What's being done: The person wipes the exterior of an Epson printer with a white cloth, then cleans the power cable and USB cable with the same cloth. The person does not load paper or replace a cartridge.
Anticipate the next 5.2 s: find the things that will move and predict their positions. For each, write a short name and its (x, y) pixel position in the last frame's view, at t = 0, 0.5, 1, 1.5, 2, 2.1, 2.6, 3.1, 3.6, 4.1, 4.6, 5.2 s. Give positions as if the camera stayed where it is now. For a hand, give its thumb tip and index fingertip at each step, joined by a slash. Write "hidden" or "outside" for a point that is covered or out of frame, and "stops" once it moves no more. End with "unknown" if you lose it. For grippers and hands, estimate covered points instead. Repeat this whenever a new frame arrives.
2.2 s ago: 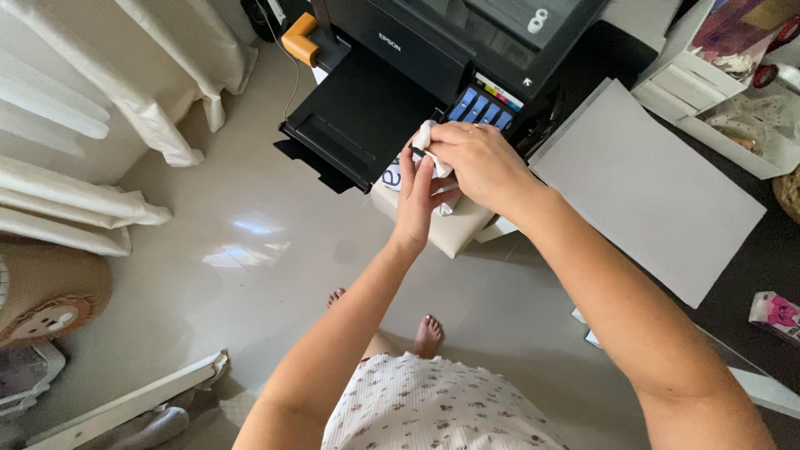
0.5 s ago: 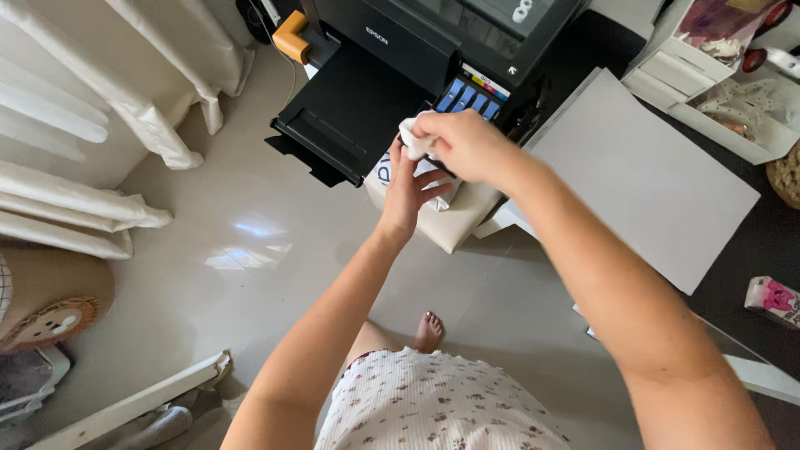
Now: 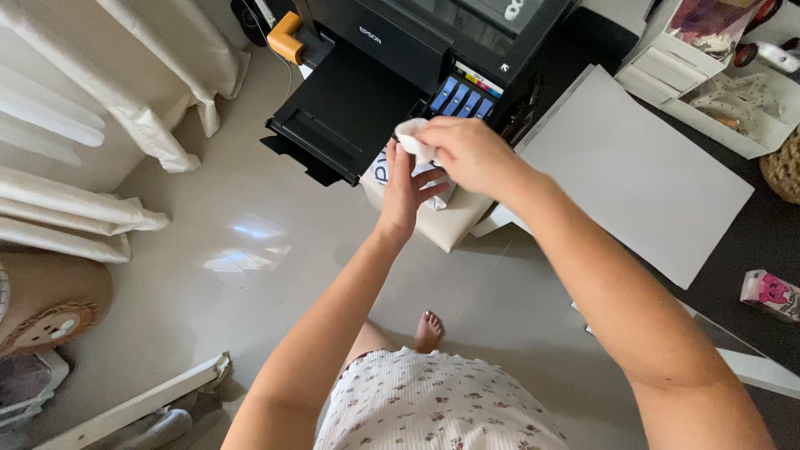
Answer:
white cloth: (414, 139) (402, 129) (401, 147) (403, 139) (435, 161) (436, 161) (473, 144) (452, 60) (440, 88) (423, 99) (420, 84) (467, 40)
black ink tank cover: hidden hidden hidden hidden (416, 131) (417, 130) (417, 128) (428, 136) (430, 140) stops
left hand: (401, 144)/(411, 132) (391, 144)/(418, 135) (392, 143)/(423, 139) (391, 142)/(422, 137) (387, 139)/(408, 129) (389, 139)/(412, 131) (399, 137)/(392, 119) (400, 117)/(397, 95) (403, 122)/(411, 102) (400, 122)/(409, 104) (399, 122)/(407, 103) (405, 126)/(414, 106)
right hand: (435, 145)/(419, 137) (412, 118)/(403, 119) (415, 149)/(403, 141) (412, 135)/(415, 137) (459, 163)/(449, 162) (459, 164)/(451, 163) (499, 138)/(473, 121) (478, 82)/(470, 75) (453, 104)/(441, 100) (446, 120)/(426, 114) (436, 74)/(428, 69) (504, 37)/(493, 31)

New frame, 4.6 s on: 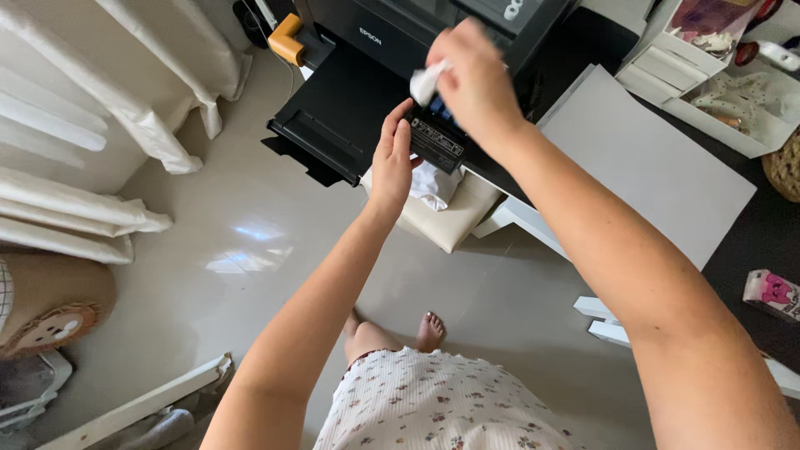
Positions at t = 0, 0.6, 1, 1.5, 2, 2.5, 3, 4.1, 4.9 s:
white cloth: (426, 84) (474, 41) (449, 87) (486, 81) (460, 67) (501, 78) (473, 113) outside (385, 208)
black ink tank cover: (436, 141) (439, 145) (438, 143) (434, 147) (437, 144) (435, 141) (440, 141) (457, 92) (457, 92)
left hand: (404, 122)/(412, 103) (410, 126)/(419, 106) (410, 125)/(419, 105) (411, 125)/(420, 107) (407, 126)/(414, 105) (403, 124)/(406, 102) (400, 122)/(406, 108) (383, 103)/(395, 74) (358, 128)/(361, 103)
right hand: (442, 74)/(435, 69) (512, 38)/(501, 32) (459, 104)/(456, 86) (446, 89)/(449, 81) (485, 88)/(484, 67) (532, 79)/(519, 46) (491, 147)/(482, 125) outside (399, 165)/(406, 162)

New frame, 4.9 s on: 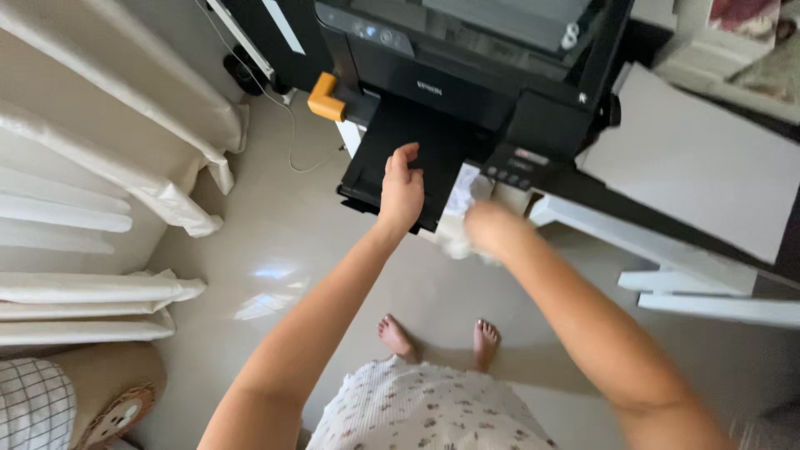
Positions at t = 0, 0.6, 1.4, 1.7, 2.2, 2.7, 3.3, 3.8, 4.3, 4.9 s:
white cloth: (458, 240) (476, 186) (471, 113) (480, 186) (460, 158) (457, 163) (430, 162) (424, 144) (431, 77) (408, 85)
left hand: (417, 170)/(415, 146) (455, 172)/(458, 145) (435, 157)/(430, 134) (436, 168)/(434, 146) (449, 167)/(450, 164) (402, 162)/(410, 159) (438, 157)/(419, 138) (405, 141)/(423, 135) (410, 129)/(407, 126) (392, 130)/(394, 124)
right hand: (464, 195)/(467, 190) (496, 207)/(491, 205) (473, 156)/(479, 132) (472, 222)/(476, 223) (470, 138)/(468, 137) (483, 144)/(485, 137) (446, 154)/(441, 141) (445, 128)/(441, 124) (453, 82)/(445, 68) (444, 128)/(450, 124)

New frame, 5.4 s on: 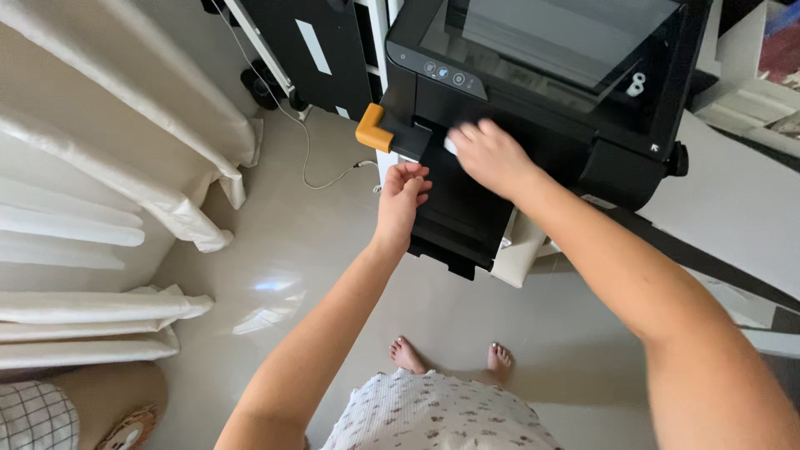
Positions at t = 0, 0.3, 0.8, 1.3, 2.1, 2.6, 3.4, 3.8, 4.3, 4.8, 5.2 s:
white cloth: (451, 144) (401, 127) (430, 149) (502, 175) (426, 178) (469, 155) (473, 180) (471, 177) (487, 162) (448, 136) (425, 161)
black printer output tray: (460, 210) (460, 210) (438, 222) (446, 211) (459, 217) (438, 212) (437, 206) (436, 205) (435, 205) (437, 215) (448, 214)
left hand: (418, 180)/(419, 169) (415, 179)/(415, 167) (403, 195)/(406, 175) (400, 195)/(407, 175) (399, 190)/(402, 191) (395, 187)/(401, 179) (392, 194)/(401, 180) (391, 196)/(399, 182) (386, 197)/(396, 185) (390, 199)/(398, 188) (386, 201)/(395, 192)
right hand: (464, 154)/(464, 149) (420, 137)/(419, 129) (443, 168)/(437, 143) (485, 190)/(498, 160) (417, 206)/(407, 187) (463, 175)/(465, 156) (472, 199)/(461, 177) (466, 190)/(459, 175) (471, 186)/(484, 147) (422, 145)/(442, 117) (423, 186)/(408, 166)

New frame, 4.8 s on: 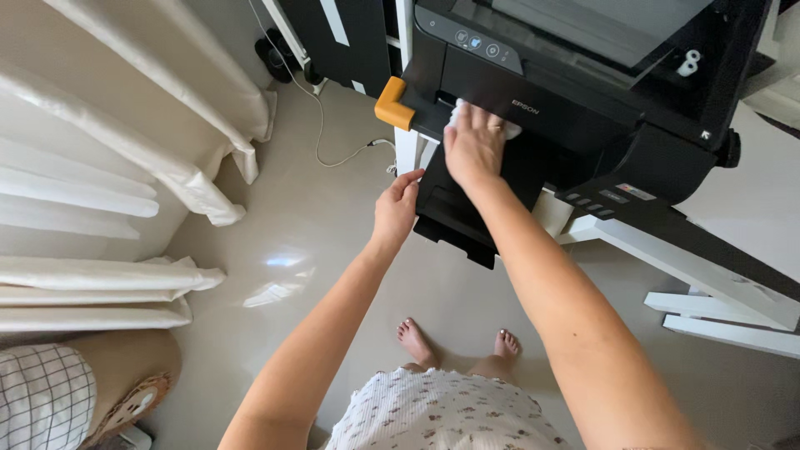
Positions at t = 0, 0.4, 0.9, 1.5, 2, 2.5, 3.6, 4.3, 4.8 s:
white cloth: (475, 119) (452, 144) (440, 208) (455, 186) (529, 208) (559, 253) (502, 108) (462, 112) (539, 222)
black printer output tray: (465, 200) (478, 200) (478, 186) (491, 186) (517, 194) (522, 193) (522, 188) (488, 190) (511, 172)
left hand: (414, 183)/(421, 172) (408, 185)/(417, 176) (393, 185)/(408, 182) (399, 203)/(425, 200) (460, 220)/(460, 219) (451, 217)/(446, 207) (428, 208)/(438, 205) (467, 220)/(471, 222) (459, 199)/(455, 205)
right hand: (447, 128)/(469, 99) (449, 170)/(434, 149) (454, 231)/(430, 224) (455, 199)/(445, 189) (525, 229)/(517, 207) (577, 256)/(552, 245) (500, 131)/(500, 115) (464, 129)/(465, 120) (557, 236)/(540, 226)

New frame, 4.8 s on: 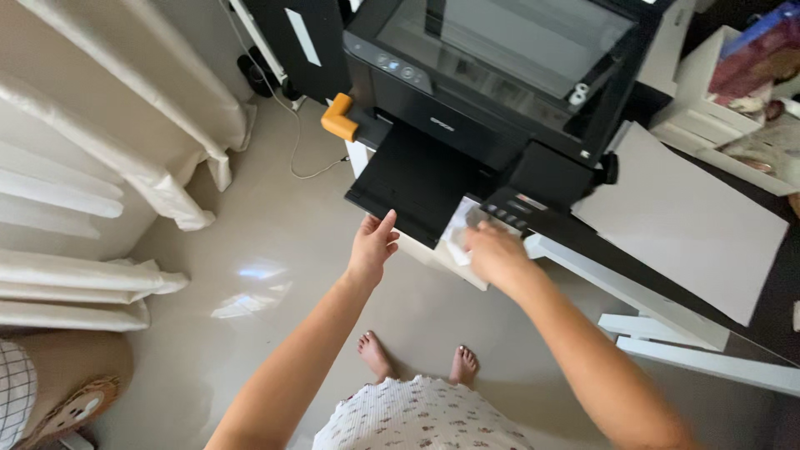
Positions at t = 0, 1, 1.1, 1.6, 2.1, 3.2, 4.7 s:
white cloth: (465, 238) (454, 268) (448, 258) (412, 183) (351, 101) (403, 99) (447, 19)
black printer output tray: (410, 184) (452, 165) (451, 163) (413, 153) (413, 153) hidden hidden
left hand: (393, 213)/(390, 219) (445, 194)/(437, 164) (449, 189)/(440, 162) (382, 176)/(378, 153) (327, 140)/(322, 117) (337, 111)/(346, 99) (354, 122)/(367, 106)
right hand: (479, 252)/(466, 242) (469, 271)/(462, 265) (462, 268)/(456, 260) (418, 200)/(419, 184) (358, 122)/(359, 106) (385, 122)/(401, 98) (422, 51)/(442, 16)

